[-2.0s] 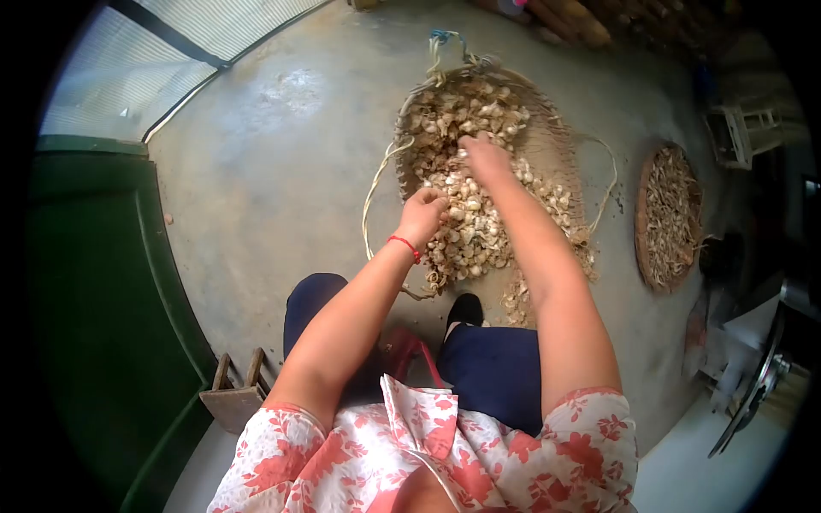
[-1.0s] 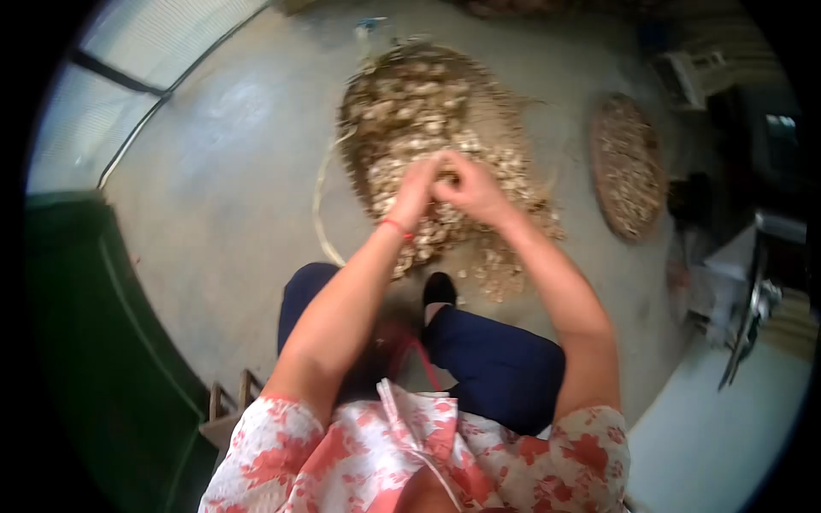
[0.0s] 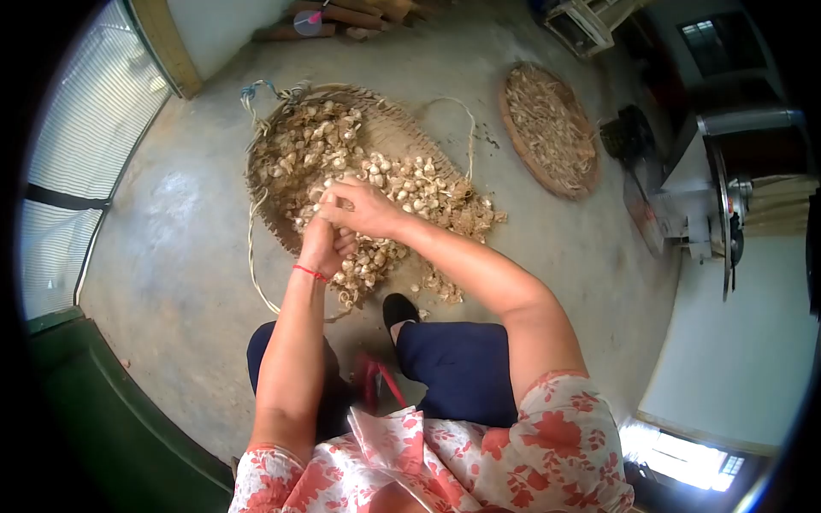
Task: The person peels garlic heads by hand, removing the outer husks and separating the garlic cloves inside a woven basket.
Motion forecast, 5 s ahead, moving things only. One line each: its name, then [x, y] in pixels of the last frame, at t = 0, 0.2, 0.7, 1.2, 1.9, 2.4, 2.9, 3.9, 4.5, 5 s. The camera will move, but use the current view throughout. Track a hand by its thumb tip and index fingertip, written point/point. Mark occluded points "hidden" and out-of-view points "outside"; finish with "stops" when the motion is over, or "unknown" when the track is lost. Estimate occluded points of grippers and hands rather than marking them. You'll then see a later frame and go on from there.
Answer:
garlic head with dry husk: [336, 209] [336, 207] [337, 210] [306, 220] [309, 219] hidden hidden hidden hidden hidden
small white garlic head: hidden hidden hidden hidden hidden hidden hidden hidden [311, 175] [338, 205]
left hand: [329, 192]/[340, 211] [331, 193]/[343, 202] [323, 194]/[340, 192] [314, 209]/[318, 210] [318, 214]/[317, 207] [346, 204]/[357, 230] [371, 221]/[368, 226] [358, 256]/[350, 239] [294, 234]/[293, 233] [334, 202]/[334, 208]
right hand: [321, 215]/[326, 200] [319, 212]/[338, 199] [329, 178]/[325, 200] [404, 204]/[407, 189] [402, 232]/[397, 229] [352, 207]/[344, 214] [397, 196]/[392, 203] [430, 221]/[436, 226] [306, 177]/[306, 171] [338, 204]/[336, 191]

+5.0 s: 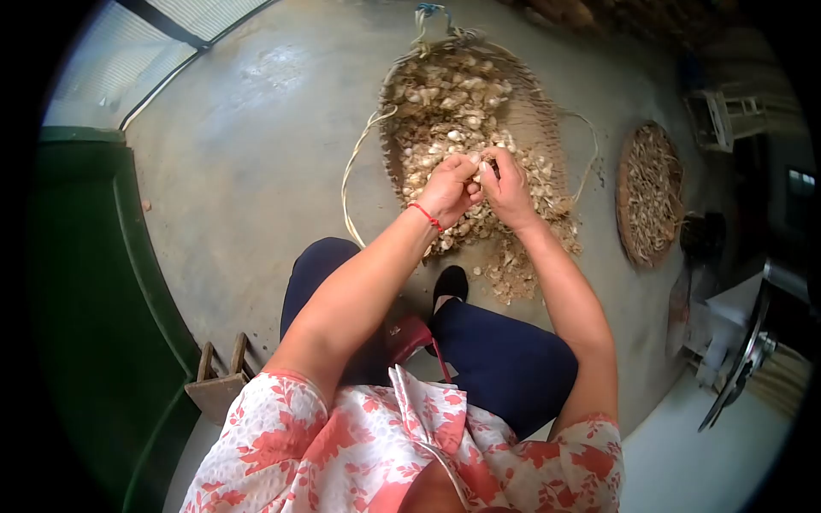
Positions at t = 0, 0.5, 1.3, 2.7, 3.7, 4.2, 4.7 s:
garlic cluster with dry stalks: hidden hidden hidden [456, 144] [481, 162] [474, 151] [477, 159]
left hand: [475, 159]/[472, 164] [466, 149]/[459, 159] [432, 178]/[433, 172] [437, 162]/[440, 163] [474, 146]/[493, 179] [474, 153]/[468, 172] [457, 140]/[471, 153]
right hand: [481, 164]/[484, 151] [475, 151]/[464, 149] [522, 235]/[528, 238] [466, 140]/[458, 126] [481, 156]/[479, 146] [477, 142]/[462, 135] [505, 129]/[484, 138]

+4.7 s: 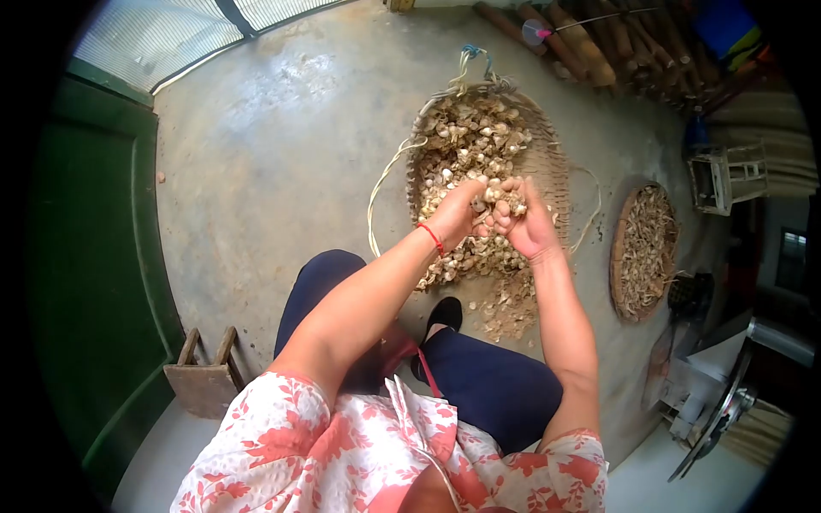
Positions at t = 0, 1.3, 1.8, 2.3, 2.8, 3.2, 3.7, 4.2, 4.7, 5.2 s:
pile of dry garlic husks: [511, 305] [511, 305] [511, 305] [511, 305] [511, 305] [511, 305] [511, 305] [511, 305] [511, 305] [533, 298]
left hand: [483, 180]/[493, 194] [498, 191]/[500, 195] [504, 176]/[500, 180] [498, 192]/[494, 190] [489, 187]/[489, 192] [487, 214]/[481, 209] [494, 219]/[490, 216] [473, 227]/[468, 205] [490, 212]/[483, 209] [493, 220]/[492, 223]
right hand: [526, 177]/[507, 183] [503, 201]/[497, 186] [516, 179]/[508, 179] [526, 180]/[511, 182] [511, 192]/[500, 192] [519, 191]/[512, 185] [497, 199]/[489, 193] [542, 276]/[544, 274] [549, 253]/[548, 244] [526, 283]/[534, 280]

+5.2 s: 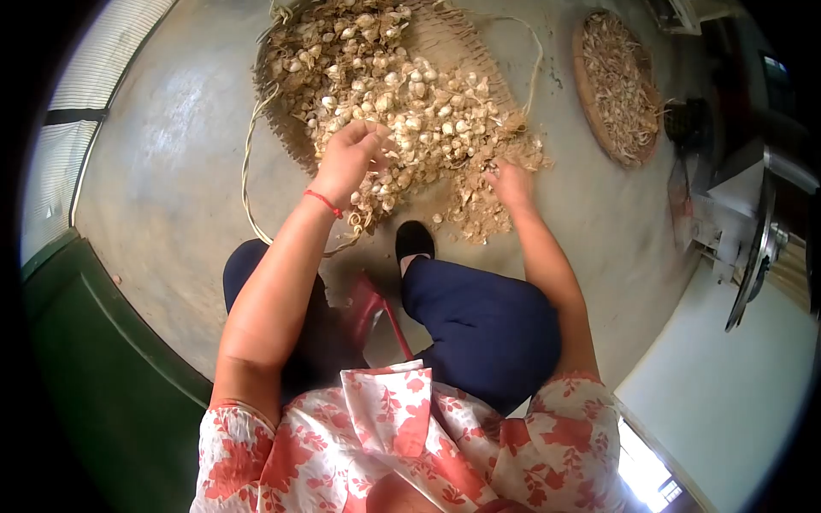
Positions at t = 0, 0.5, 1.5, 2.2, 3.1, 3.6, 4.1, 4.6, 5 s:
pile of dry garlic husks: [491, 195] [491, 194] [494, 192] [491, 193] [494, 191] [501, 190] [504, 189] [511, 188] [512, 183]
right hand: [485, 172]/[495, 164] [493, 172]/[495, 166] [485, 210]/[485, 193] [505, 197]/[503, 190] [497, 204]/[492, 195] [500, 215]/[500, 212] [493, 211]/[491, 202] [445, 231]/[440, 219] [464, 222]/[465, 219]

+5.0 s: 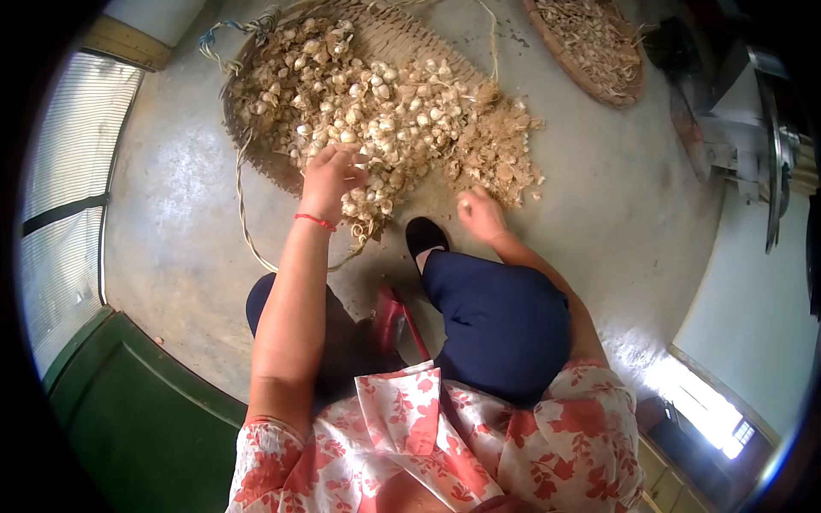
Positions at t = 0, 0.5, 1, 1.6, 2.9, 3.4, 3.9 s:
pile of dry garlic husks: [495, 151] [491, 162] [453, 178] [409, 211] stops
garlic head with papery skin: hidden hidden hidden [296, 108] [303, 139] [365, 99] [341, 119]
left hand: [345, 150]/[356, 147] [332, 154]/[342, 150] [356, 154]/[363, 159] [288, 180]/[293, 176] [279, 132]/[298, 143] [327, 146]/[326, 157] [345, 132]/[339, 141]
right hand: [462, 204]/[463, 200] [520, 149]/[520, 149] [474, 133]/[469, 135] [299, 115]/[293, 103] [289, 125]/[296, 138] [354, 86]/[355, 92] [334, 106]/[334, 107]

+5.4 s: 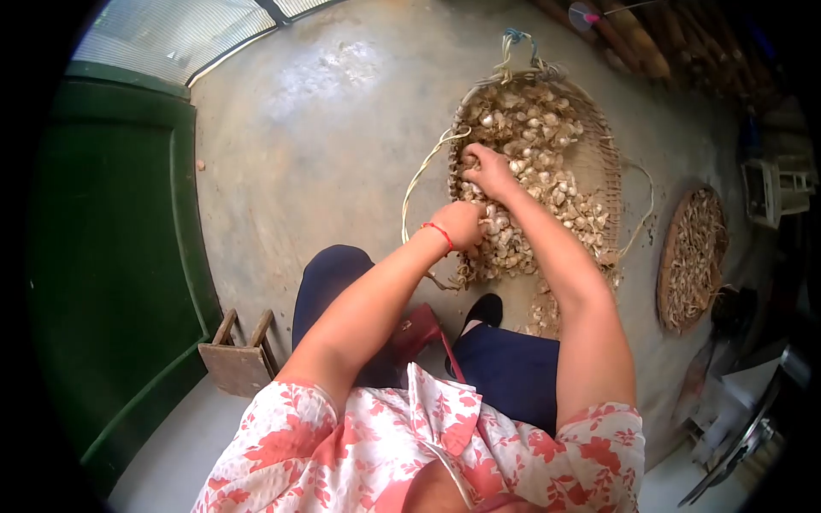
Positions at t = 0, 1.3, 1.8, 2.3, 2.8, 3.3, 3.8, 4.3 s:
garlic head with brown husk: [471, 162] [551, 221] [533, 234] hidden hidden hidden hidden hidden
left hand: [482, 228]/[478, 219] [552, 210]/[546, 224] [537, 226]/[538, 232] [495, 218]/[491, 218] [513, 192]/[507, 216] [507, 185]/[504, 196] [497, 208]/[493, 183] [485, 207]/[482, 202]
right hand: [465, 173]/[465, 155] [537, 239]/[555, 209] [542, 233]/[530, 223] [515, 198]/[520, 205] [509, 217]/[521, 207] [540, 195]/[530, 200] [560, 201]/[547, 196] [559, 223]/[565, 208]

